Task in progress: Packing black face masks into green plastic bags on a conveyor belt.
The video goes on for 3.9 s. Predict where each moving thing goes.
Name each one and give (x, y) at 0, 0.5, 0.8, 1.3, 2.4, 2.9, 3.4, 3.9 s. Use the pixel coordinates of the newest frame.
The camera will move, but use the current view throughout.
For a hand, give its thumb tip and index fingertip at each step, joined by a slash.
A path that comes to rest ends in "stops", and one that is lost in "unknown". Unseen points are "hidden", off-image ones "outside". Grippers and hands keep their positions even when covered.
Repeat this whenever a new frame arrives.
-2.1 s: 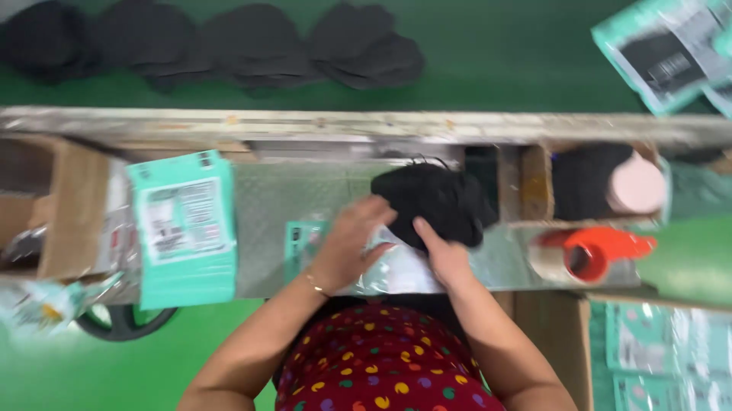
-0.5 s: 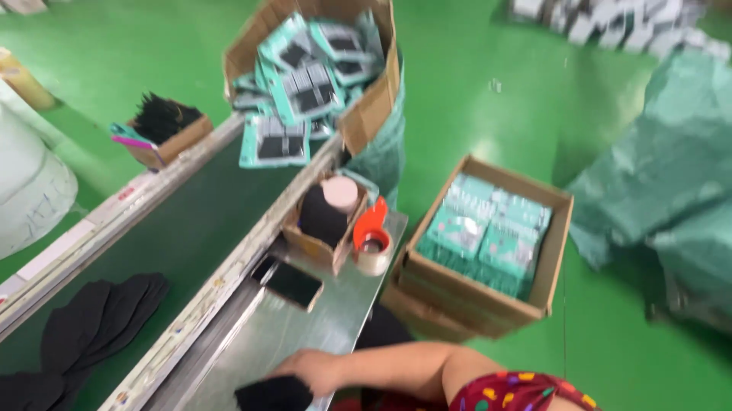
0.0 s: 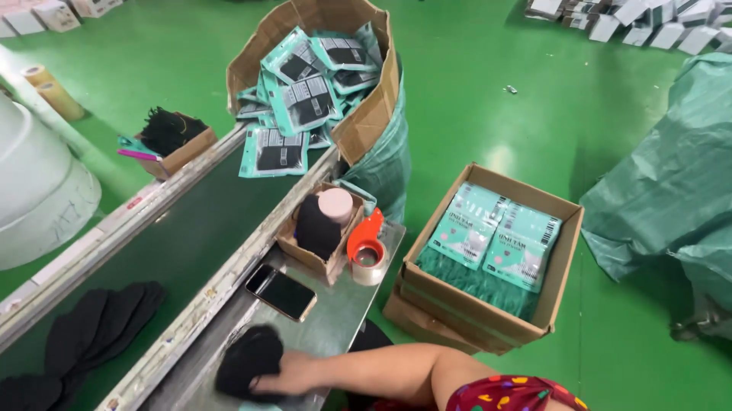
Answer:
stack of black face masks: (250, 362) (261, 371) (266, 325) (267, 324) outside outside outside hidden
stack of black face masks: (103, 325) (103, 325) (103, 325) (103, 325) (103, 325) (103, 325) (103, 325) (176, 269)
green plastic mask bag: hidden hidden (222, 385) (159, 409) outside outside (219, 403) (267, 121)
right hand: (259, 396)/(283, 385) (277, 389)/(300, 381) (266, 346)/(281, 352) (274, 360)/(272, 352) outside (247, 402)/(238, 393) (260, 382)/(265, 370) (291, 222)/(284, 222)

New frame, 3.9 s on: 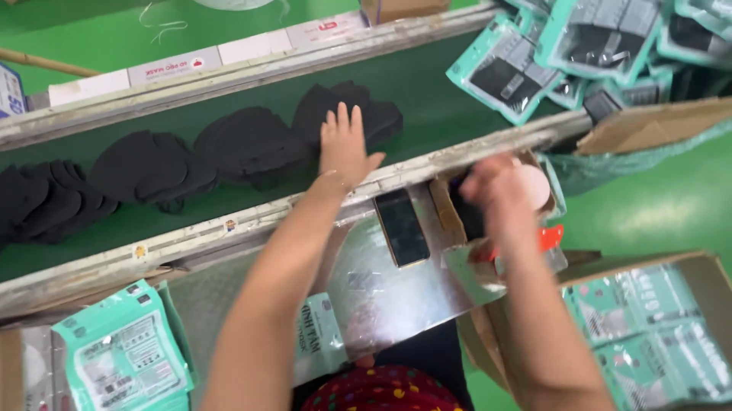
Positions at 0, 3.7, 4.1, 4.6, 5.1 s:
stack of black face masks: (347, 116) hidden hidden hidden (296, 285)
green plastic mask bag: (122, 352) (316, 271) (320, 274) (325, 279) (331, 285)
left hand: (378, 151)/(358, 107) (294, 258)/(294, 254) unknown
right hand: (501, 176)/(488, 166) (318, 314)/(315, 305) (329, 287)/(319, 276) (310, 287)/(319, 283) (339, 274)/(337, 261)

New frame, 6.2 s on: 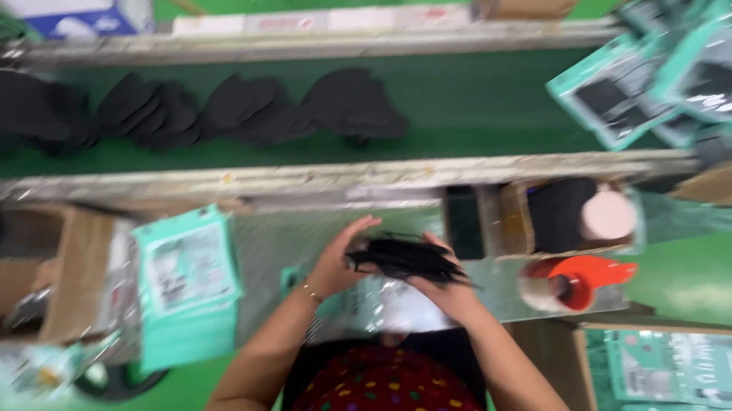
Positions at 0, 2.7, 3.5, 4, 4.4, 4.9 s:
stack of black face masks: (406, 259) (401, 256) (370, 291) (350, 312) (361, 327) (420, 261)
green plastic mask bag: (186, 266) hidden hidden (362, 312) (364, 327) (430, 259)
right hand: (415, 283)/(432, 238) (394, 295)/(397, 267) unknown

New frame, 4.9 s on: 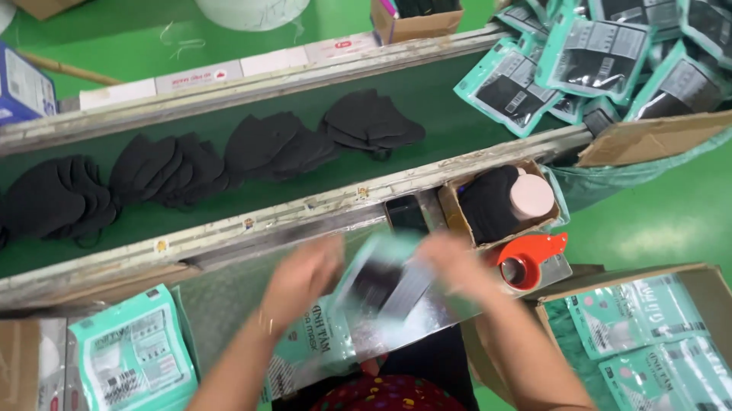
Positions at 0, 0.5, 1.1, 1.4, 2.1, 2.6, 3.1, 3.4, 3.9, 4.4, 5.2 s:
stack of black face masks: (369, 122) (366, 119) (351, 303) (351, 320) (365, 297) (335, 294) (337, 308) (337, 300) (323, 327) (313, 333) (303, 336)
green plastic mask bag: (382, 280) (591, 56) hidden hidden hidden hidden hidden hidden hidden hidden hidden
green plastic mask bag: (134, 354) (134, 354) (134, 354) (134, 354) (151, 355) (235, 316) (269, 353) (269, 340) (279, 353) (296, 347) (293, 349)
left hand: (333, 263)/(336, 246) (386, 136)/(383, 125) (340, 315)/(325, 263) (304, 325)/(308, 293) (161, 306)/(144, 306) (289, 343)/(297, 330) (279, 316)/(274, 312) (268, 308)/(271, 313) (288, 306)/(290, 305) (290, 310)/(294, 310) (304, 306)/(299, 306)
right hand: (437, 248)/(431, 253) (456, 245)/(466, 220) (352, 314)/(360, 261) (359, 303)/(347, 282) (373, 302)/(373, 287) (334, 311)/(333, 296) (335, 323)/(339, 317) (348, 314)/(358, 312) (350, 336)/(334, 325) (346, 329)/(345, 317) (330, 329)/(333, 309)

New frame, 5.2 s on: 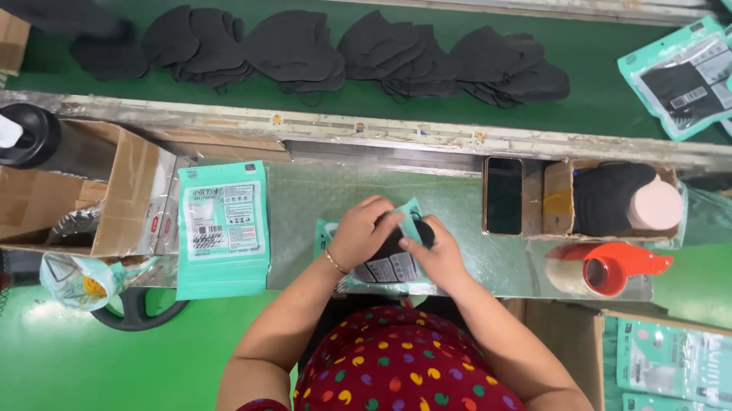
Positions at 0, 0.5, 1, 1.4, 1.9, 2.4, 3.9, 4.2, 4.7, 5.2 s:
stack of black face masks: (397, 240) (385, 249) (379, 264) (397, 253) outside outside hidden hidden hidden hidden
stack of black face masks: (508, 66) (508, 66) (508, 66) (508, 66) (508, 66) (542, 163) (404, 220) (433, 211) (401, 250) (401, 257)
green plastic mask bag: (387, 247) (388, 252) (383, 264) (399, 253) outside outside hidden hidden hidden hidden
green plastic mask bag: (223, 221) (223, 221) (223, 221) (223, 221) (223, 221) (223, 221) (361, 188) (429, 195) (408, 243) (420, 253)
left hand: (398, 216)/(391, 215) (404, 222)/(392, 218) (401, 233)/(396, 226) (408, 223)/(403, 222) (478, 113)/(480, 80) (513, 143)/(538, 128) (342, 220)/(347, 213) (406, 227)/(399, 199) (416, 232)/(416, 226) (422, 224)/(416, 219)
right hand: (403, 249)/(412, 232) (402, 253)/(406, 234) (412, 248)/(419, 217) (418, 236)/(419, 231) (679, 173)/(664, 167) (550, 184)/(612, 155) (407, 242)/(403, 218) (412, 241)/(409, 231) (409, 263)/(405, 244) (426, 232)/(428, 230)

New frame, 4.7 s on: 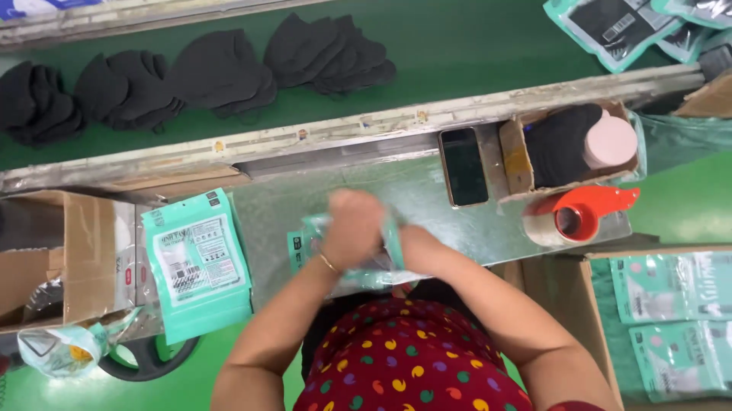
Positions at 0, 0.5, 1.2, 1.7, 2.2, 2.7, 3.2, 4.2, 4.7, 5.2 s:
stack of black face masks: (328, 54) (328, 54) (415, 36) (403, 188) (398, 203) (403, 210) (388, 211) (375, 251) (367, 253) (364, 245)
green plastic mask bag: (372, 245) (383, 254) outside hidden hidden hidden hidden hidden hidden hidden
green plastic mask bag: (197, 258) (197, 258) (197, 258) (197, 258) (197, 258) (199, 257) (240, 230) (341, 251) (358, 251) (361, 241)
left hand: (383, 231)/(381, 225) (385, 223)/(379, 219) (437, 62)/(431, 28) (399, 225)/(384, 156) (374, 220)/(369, 171) (199, 215)/(193, 207) (267, 215)/(268, 211) (361, 211)/(365, 208) (375, 223)/(371, 218) (364, 214)/(363, 206)
right hand: (389, 261)/(382, 242) (396, 226)/(399, 224) (537, 135)/(530, 128) (410, 217)/(425, 163) (401, 230)/(404, 172) (403, 217)/(398, 196) (372, 232)/(374, 202) (374, 254)/(368, 247) (389, 227)/(389, 223) (388, 218)/(394, 214)

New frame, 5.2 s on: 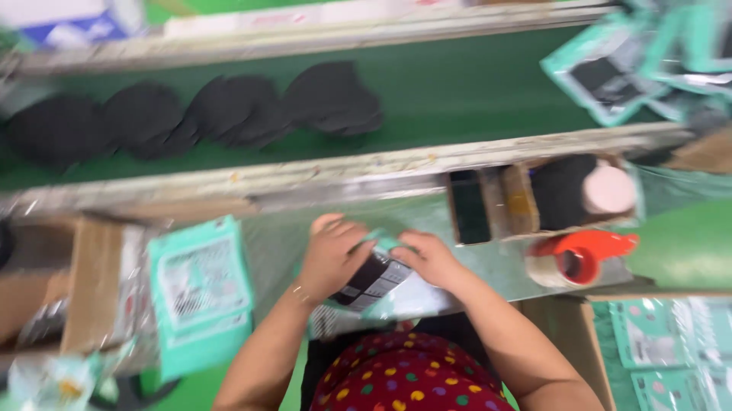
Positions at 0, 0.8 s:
green plastic mask bag: (372, 276) (712, 0)
left hand: (373, 248)/(372, 240) (350, 119)/(346, 98)
right hand: (394, 251)/(399, 248) (500, 183)/(507, 162)

